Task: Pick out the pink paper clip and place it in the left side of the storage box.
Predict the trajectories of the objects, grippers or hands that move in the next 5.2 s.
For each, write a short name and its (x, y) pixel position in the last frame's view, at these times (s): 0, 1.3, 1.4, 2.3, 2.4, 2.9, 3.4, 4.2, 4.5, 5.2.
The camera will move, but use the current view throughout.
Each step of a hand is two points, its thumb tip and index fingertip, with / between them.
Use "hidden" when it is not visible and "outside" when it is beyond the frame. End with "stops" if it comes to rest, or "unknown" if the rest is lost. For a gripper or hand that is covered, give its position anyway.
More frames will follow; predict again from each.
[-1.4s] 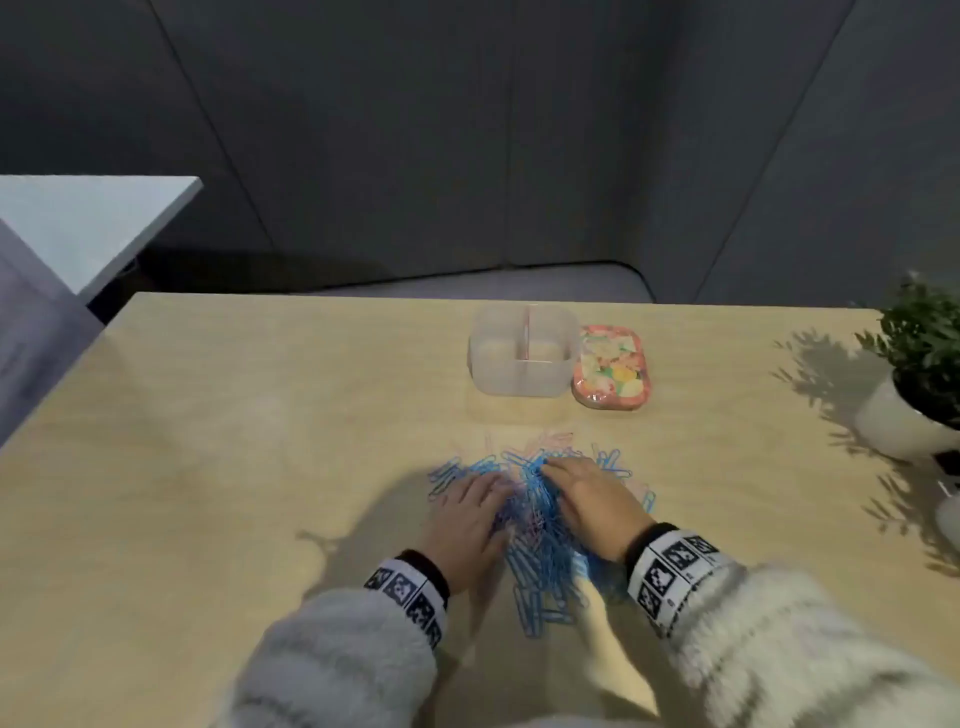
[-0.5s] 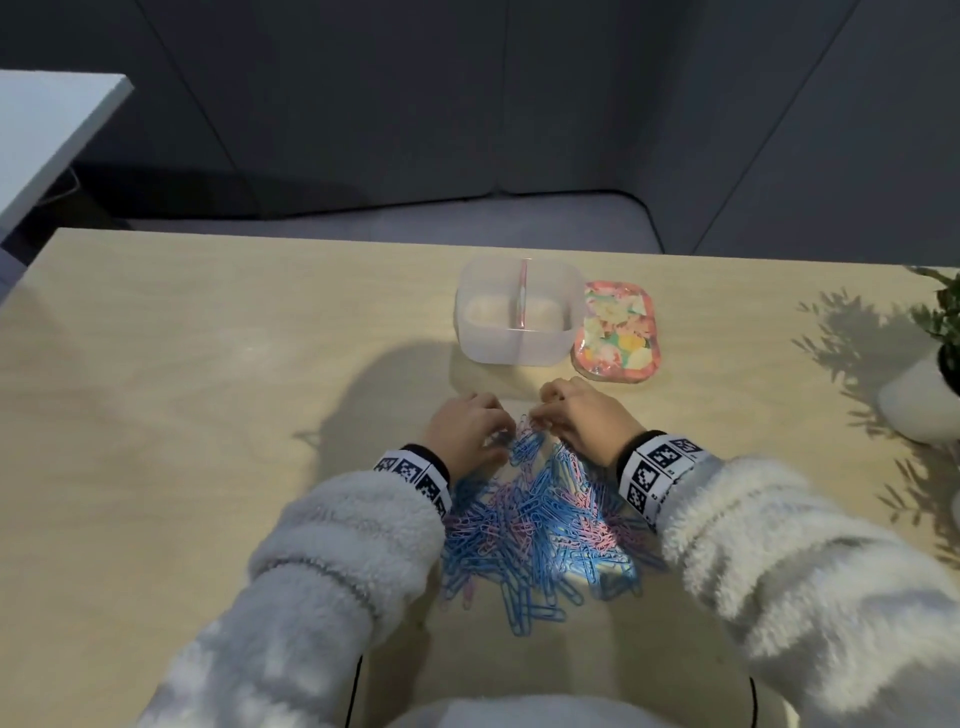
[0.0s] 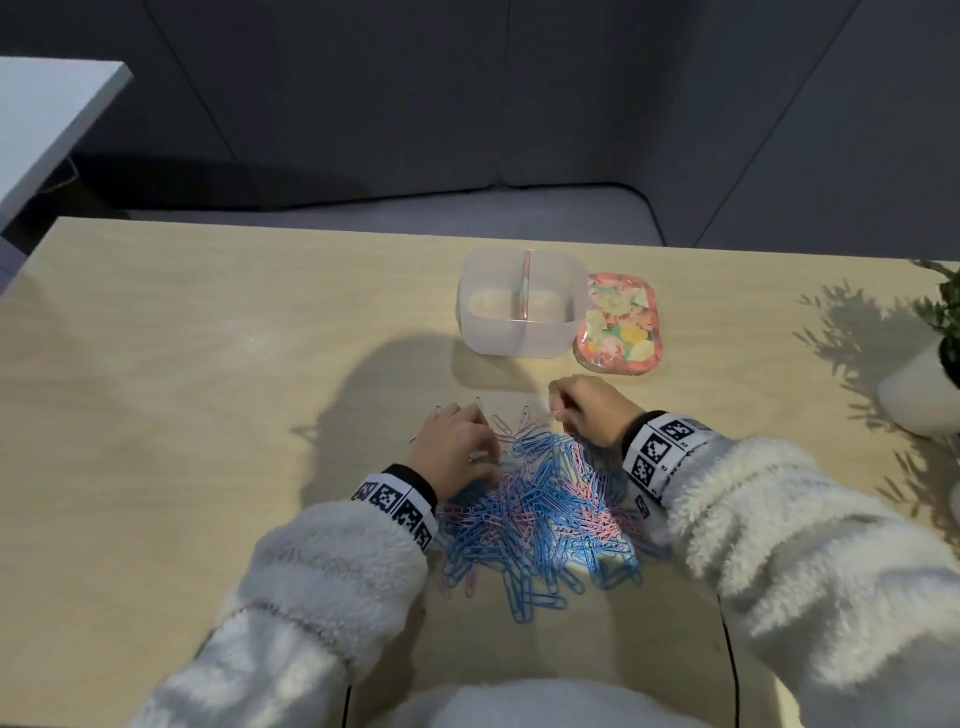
left hand: (507, 463)/(496, 451) (504, 427)/(508, 428) (499, 431)/(503, 429) (494, 426)/(501, 426) (492, 427)/(498, 427) (502, 427)/(505, 425) (499, 408)/(506, 403) (524, 386)/(514, 390) (510, 286)/(502, 281) (402, 405)/(415, 399)
right hand: (560, 412)/(561, 417) (524, 430)/(526, 430) (534, 428)/(536, 428) (571, 439)/(568, 435) (579, 444)/(569, 451) (594, 419)/(601, 425) (619, 408)/(622, 416) (606, 440)/(601, 454) (588, 434)/(597, 444) (491, 287)/(488, 274)

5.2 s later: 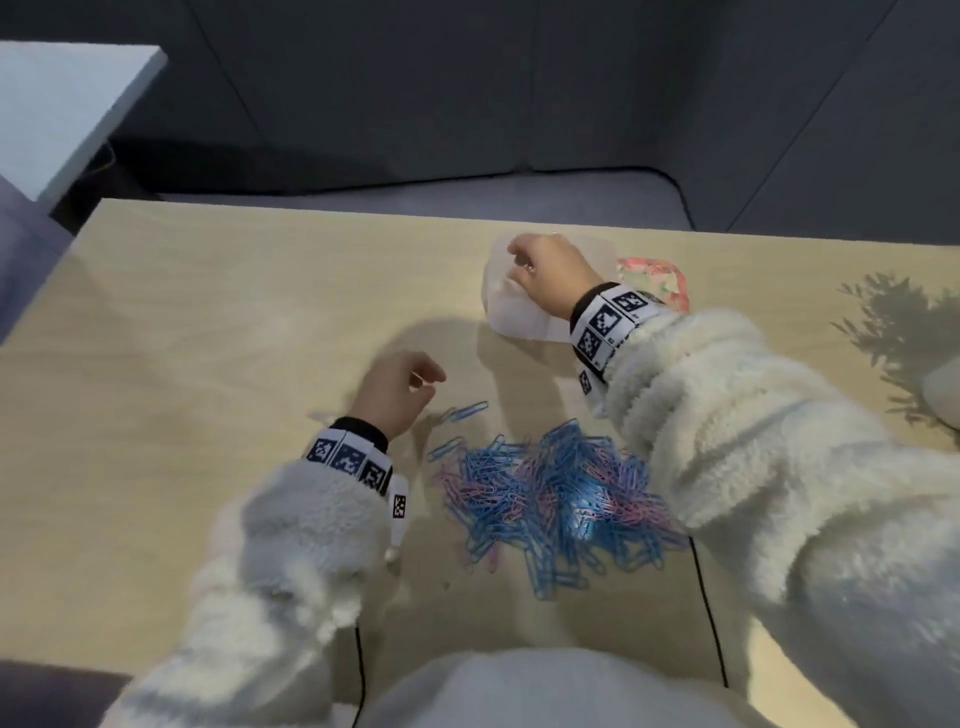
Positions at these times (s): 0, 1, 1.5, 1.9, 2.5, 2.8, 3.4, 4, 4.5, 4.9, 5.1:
small bunch of pink paper clips: hidden hidden (480, 474) (514, 444) (569, 397) (524, 413) hidden hidden (520, 262) hidden hidden
left hand: (428, 386)/(441, 380) (423, 421)/(415, 422) (419, 447)/(430, 450) (451, 461)/(443, 457) (478, 421)/(476, 437) (490, 427)/(494, 440) (479, 448)/(479, 449) (511, 283)/(523, 279) (456, 374)/(464, 373) (445, 466)/(437, 466) (456, 461)/(454, 464)
right hand: (518, 270)/(515, 256) (453, 487)/(462, 472) (519, 432)/(516, 436) (470, 474)/(480, 464) (570, 389)/(556, 388) (526, 408)/(529, 418) (513, 417)/(508, 415) (532, 406)/(538, 405) (516, 269)/(519, 274) (506, 354)/(498, 354) (525, 460)/(523, 448)

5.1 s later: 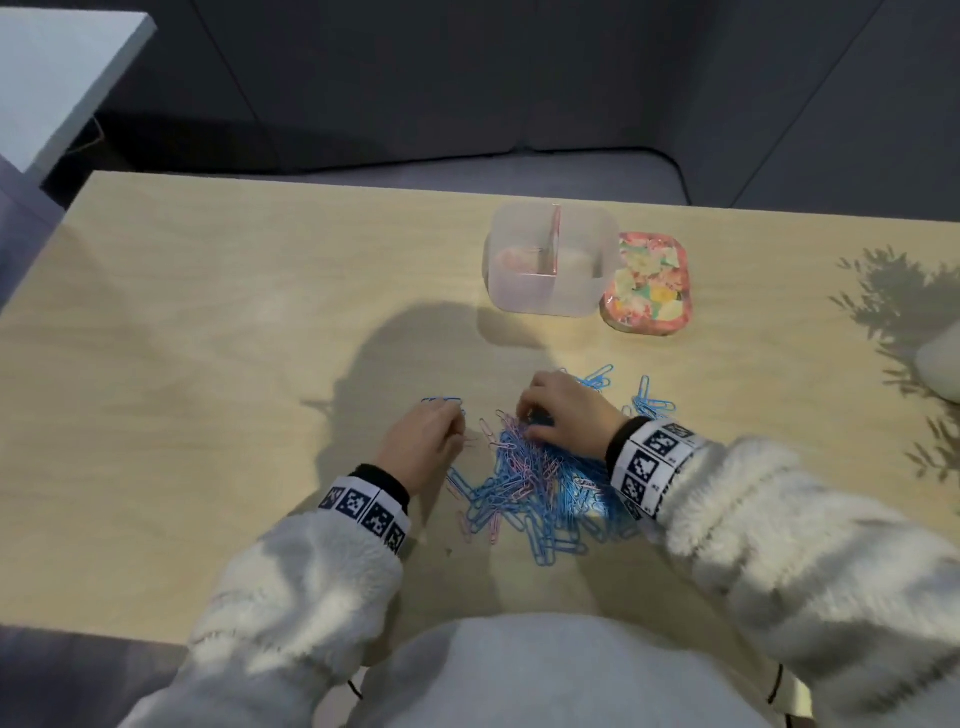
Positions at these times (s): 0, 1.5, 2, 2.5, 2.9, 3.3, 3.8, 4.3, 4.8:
small bunch of pink paper clips: hidden (584, 384) (596, 387) (608, 389) (613, 392) (618, 395) (624, 399) (623, 383) (623, 365)
left hand: (458, 432)/(456, 435) (491, 401)/(495, 393) (490, 426)/(486, 423) (513, 376)/(518, 387) (541, 364)/(532, 391) (537, 424)/(528, 416) (535, 420)/(527, 413) (509, 415)/(509, 415) (572, 396)/(563, 386)
right hand: (526, 431)/(524, 420) (580, 376)/(570, 375) (554, 412)/(550, 407) (609, 377)/(594, 387) (558, 444)/(556, 434) (566, 429)/(569, 433) (621, 379)/(602, 380) (583, 425)/(581, 419) (611, 361)/(625, 377)

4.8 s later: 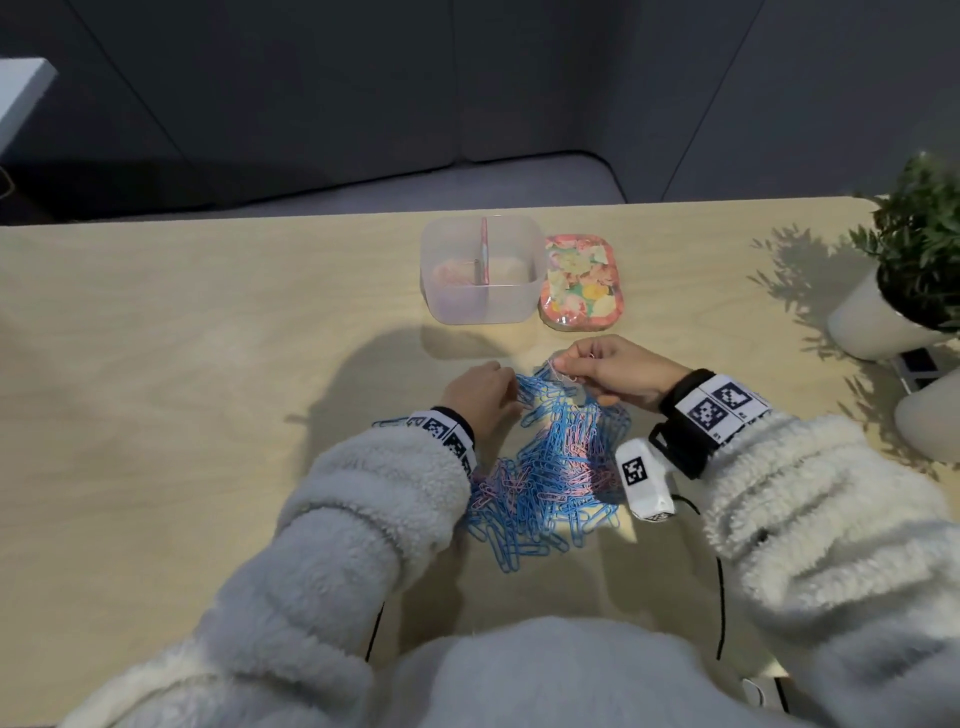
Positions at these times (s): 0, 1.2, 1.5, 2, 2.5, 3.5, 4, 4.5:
left hand: (520, 400)/(511, 392) (465, 264)/(462, 250) (446, 336)/(457, 333) (435, 504)/(434, 491) (437, 434)/(436, 425) (438, 427)/(433, 425) (405, 491)/(405, 486) (410, 488)/(414, 483)
right hand: (550, 362)/(564, 376) (529, 302)/(510, 297) (481, 484)/(464, 471) (530, 441)/(517, 448) (493, 419)/(493, 414) (458, 423)/(453, 420) (498, 425)/(479, 432) (465, 502)/(464, 497)

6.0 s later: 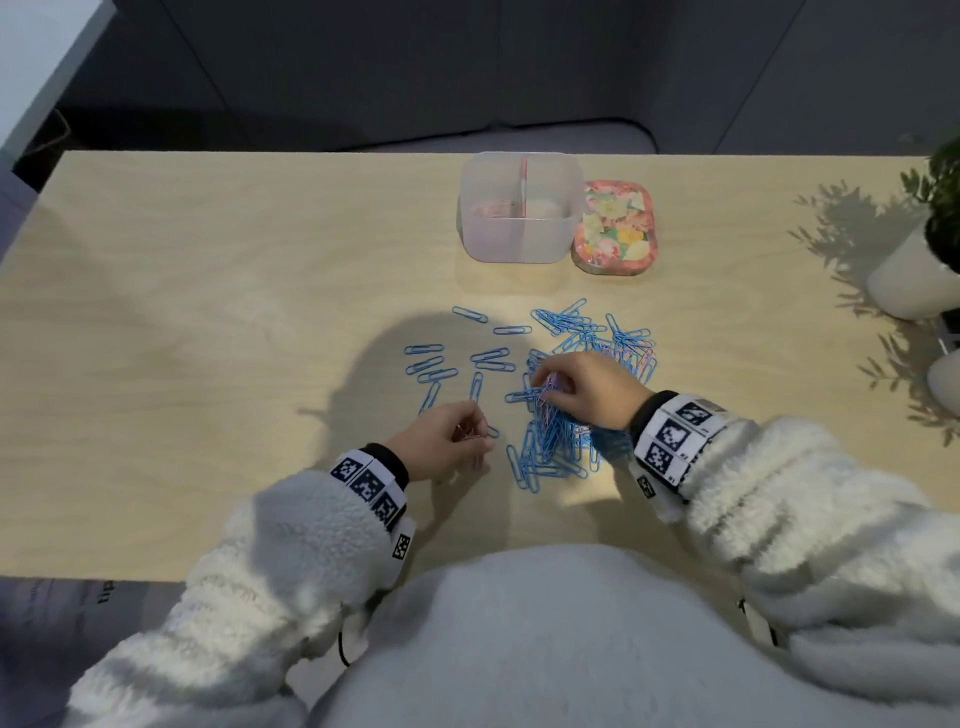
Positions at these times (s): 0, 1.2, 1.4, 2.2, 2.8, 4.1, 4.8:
left hand: (491, 442)/(483, 440) (529, 370)/(523, 368) (492, 368)/(492, 367) (487, 347)/(483, 349) (501, 188)/(503, 190) (503, 343)/(508, 345) (541, 399)/(531, 396)
right hand: (548, 391)/(539, 387) (573, 392)/(580, 397) (584, 384)/(593, 389) (528, 185)/(513, 177) (584, 233)/(562, 227) (536, 371)/(546, 361) (600, 341)/(592, 329)

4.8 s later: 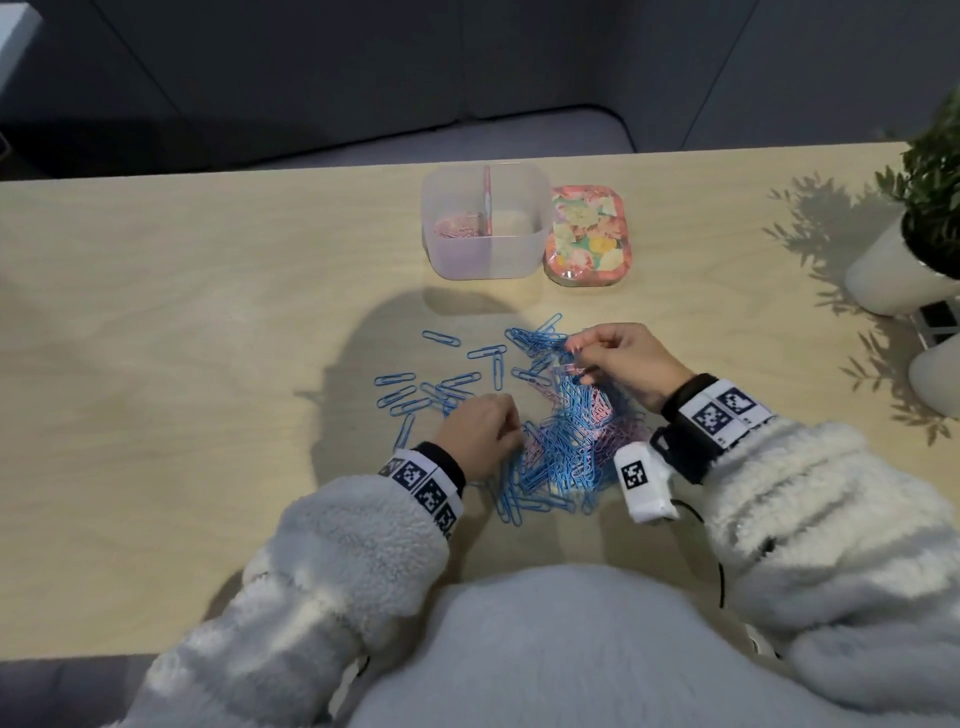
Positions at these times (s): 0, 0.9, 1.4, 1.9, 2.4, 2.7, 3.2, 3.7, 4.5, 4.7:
small bunch of pink paper clips: (574, 353) hidden hidden (572, 396) (512, 268) hidden hidden hidden hidden hidden
pink paper clip: hidden hidden hidden hidden hidden (481, 412) (493, 393) hidden hidden hidden
left hand: (520, 426)/(510, 422) (504, 426)/(505, 425) (494, 394)/(487, 396) (509, 442)/(499, 432) (485, 423)/(479, 424) (488, 425)/(476, 430) (497, 398)/(491, 399) (458, 316)/(469, 319) (468, 207)/(475, 201) (521, 315)/(526, 319)
right hand: (578, 361)/(568, 352) (574, 409)/(568, 407) (538, 431)/(540, 432) (565, 378)/(552, 379) (515, 258)/(502, 258) (476, 199)/(456, 211) (506, 395)/(505, 398) (547, 417)/(533, 415) (558, 397)/(557, 397) (629, 365)/(617, 359)

